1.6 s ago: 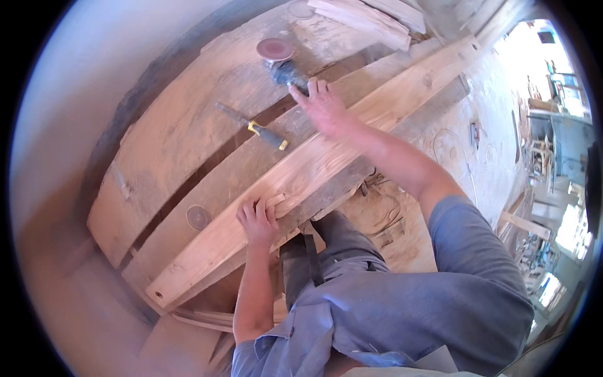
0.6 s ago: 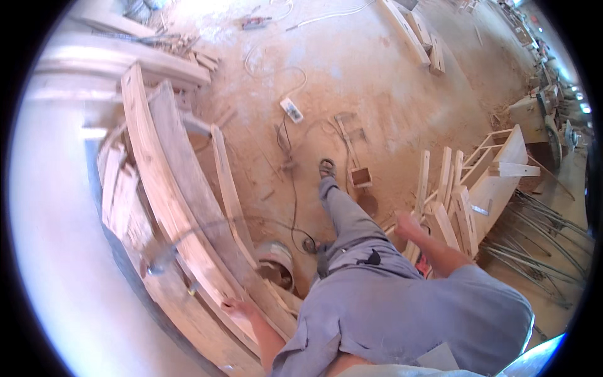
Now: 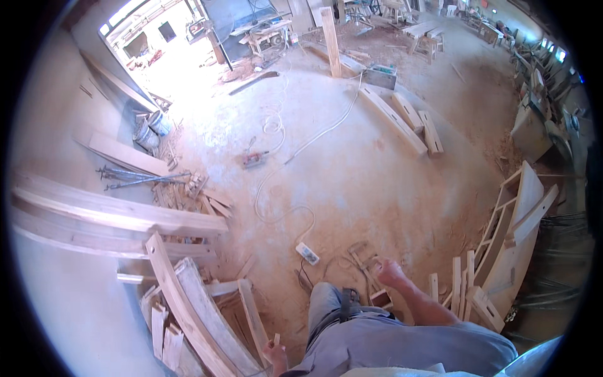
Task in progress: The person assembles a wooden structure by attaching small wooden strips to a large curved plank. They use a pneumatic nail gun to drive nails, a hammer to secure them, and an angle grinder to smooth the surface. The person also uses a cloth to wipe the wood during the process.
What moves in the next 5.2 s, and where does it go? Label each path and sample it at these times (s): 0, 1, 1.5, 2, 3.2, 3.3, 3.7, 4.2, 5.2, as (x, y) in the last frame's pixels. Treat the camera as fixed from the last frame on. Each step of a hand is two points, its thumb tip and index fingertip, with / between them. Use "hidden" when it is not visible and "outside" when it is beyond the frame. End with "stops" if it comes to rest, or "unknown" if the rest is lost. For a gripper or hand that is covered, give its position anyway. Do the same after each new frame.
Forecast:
small wooden strip: (277, 340) (323, 111) (358, 110) (391, 148) (477, 244) (475, 240) (448, 212) (444, 248) (469, 228)
cut plastic glue jug: hidden hidden hidden (473, 363) (473, 363) (473, 363) (483, 352) (454, 375) (507, 299)
left hand: (279, 345)/(278, 343) (322, 112)/(325, 109) (352, 105)/(354, 112) (388, 143)/(393, 147) (480, 237)/(476, 239) (478, 234)/(474, 236) (447, 212)/(444, 213) (444, 243)/(441, 244) (471, 223)/(467, 225)
right hand: (379, 269)/(375, 259) (324, 117)/(324, 121) (362, 108)/(363, 110) (393, 154)/(390, 155) (474, 356)/(470, 364) (476, 358)/(475, 368) (472, 361)/(475, 362) outside (509, 308)/(511, 304)

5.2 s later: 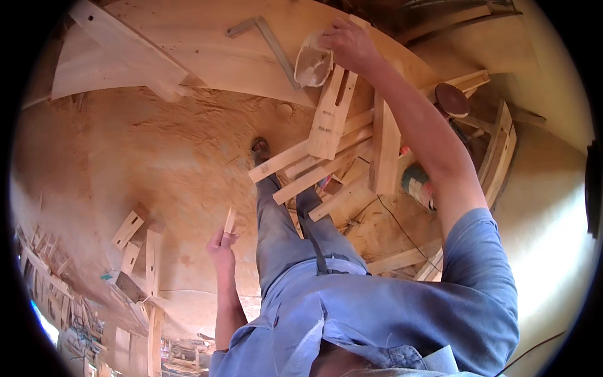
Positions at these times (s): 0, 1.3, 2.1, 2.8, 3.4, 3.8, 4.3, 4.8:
small wooden strip: (230, 222) (275, 91) (248, 115) (230, 173) (275, 204) (344, 199) (345, 215) (354, 216)
white glue-covered brush: hidden (326, 66) (311, 77) (283, 97) (437, 194) (456, 241) (461, 228) (456, 249)
left hand: (226, 233)/(227, 225) (267, 100)/(264, 97) (240, 127)/(228, 123) (221, 185)/(222, 186) (266, 213)/(266, 211) (342, 201)/(344, 192) (345, 218)/(346, 209) (354, 218)/(355, 211)
right hand: (335, 49)/(325, 46) (327, 70)/(332, 62) (338, 75)/(332, 79) (312, 101)/(306, 100) (446, 216)/(448, 213) (448, 253)/(449, 250) (456, 236)/(456, 237) (449, 255)/(448, 256)

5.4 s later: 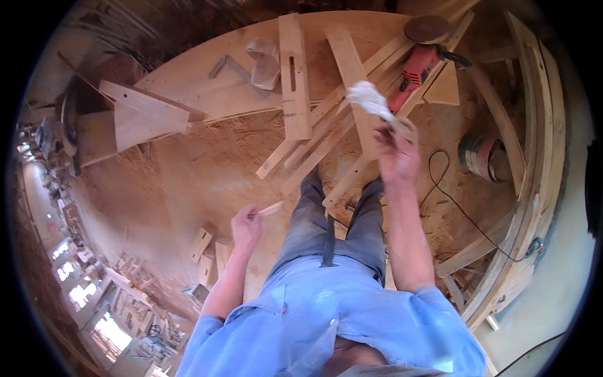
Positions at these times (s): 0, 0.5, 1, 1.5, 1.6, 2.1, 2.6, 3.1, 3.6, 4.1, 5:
small wooden strip: (269, 209) (251, 210) (372, 148) (490, 226) (493, 231) (518, 226) (530, 202) (520, 200) (525, 204) (515, 203) (510, 206)
white glue-covered brush: (374, 103) (272, 68) (272, 68) hidden hidden hidden hidden hidden hidden hidden hidden
left hand: (259, 215)/(256, 207) (240, 220)/(236, 218) (347, 152)/(340, 141) (484, 220)/(482, 209) (489, 223)/(489, 216) (524, 218)/(525, 216) (547, 165)/(547, 162) (544, 165)/(540, 159) stops
right hand: (402, 131)/(400, 118) (281, 142)/(285, 134) (385, 156)/(374, 141) (498, 236)/(496, 228) (498, 241)/(498, 234) (521, 231)/(519, 223) (530, 208)/(529, 205) (520, 203)/(519, 202) (525, 206)/(523, 206) (515, 208)/(512, 210) (512, 202)/(506, 205)

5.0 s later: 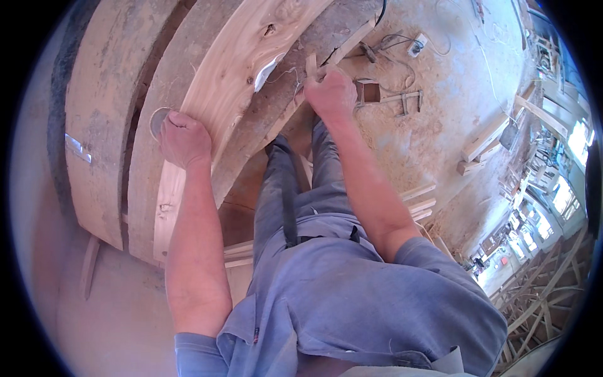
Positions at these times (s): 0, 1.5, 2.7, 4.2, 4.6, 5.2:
small wooden strip: (312, 68) (298, 53) (273, 73) (267, 78) stops
right hand: (311, 79)/(321, 76) (292, 65)/(294, 61) (268, 83)/(273, 82) (260, 78)/(258, 89) (263, 84)/(260, 93) (264, 84)/(259, 95)

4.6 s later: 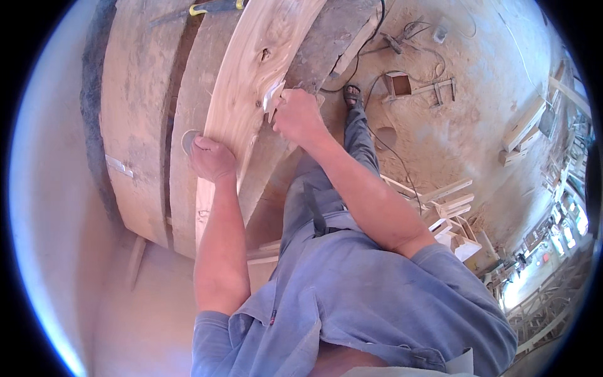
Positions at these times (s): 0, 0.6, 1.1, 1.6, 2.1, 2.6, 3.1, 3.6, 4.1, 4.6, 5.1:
left hand: (198, 139)/(204, 140) (203, 140)/(205, 138) (198, 140)/(204, 143) (190, 131)/(194, 133) (213, 124)/(201, 112) (339, 112)/(334, 96) (433, 97)/(423, 89) unknown
right hand: (277, 101)/(277, 109) (277, 103)/(275, 112) (303, 105)/(317, 90) (334, 151)/(338, 132) (426, 180)/(430, 168) (494, 195)/(501, 175) (534, 184)/(535, 173) (547, 120)/(544, 115) (543, 45)/(540, 43) outside outside

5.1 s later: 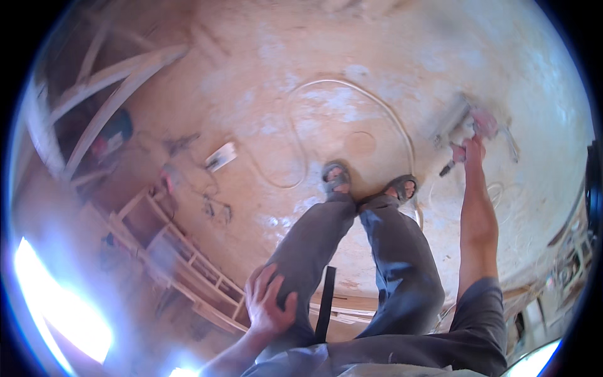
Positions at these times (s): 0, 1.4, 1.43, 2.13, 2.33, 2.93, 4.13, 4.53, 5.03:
red pneumatic nail gun: (468, 127) (97, 218) (96, 213) (87, 187) (80, 188) (87, 203) (78, 191) stops
left hand: (290, 294)/(280, 278) (191, 313)/(197, 314) (195, 313)/(200, 312) (82, 218)/(83, 215) (75, 213)/(74, 210) (63, 180)/(58, 178) (63, 174)/(63, 176) stops
right hand: (465, 140)/(466, 137) (94, 258)/(93, 257) (93, 253)/(93, 253) (81, 205)/(81, 197) (75, 202)/(75, 196) (84, 207)/(86, 204) (71, 197)/(73, 200) (71, 197)/(72, 199) (68, 196)/(70, 195)

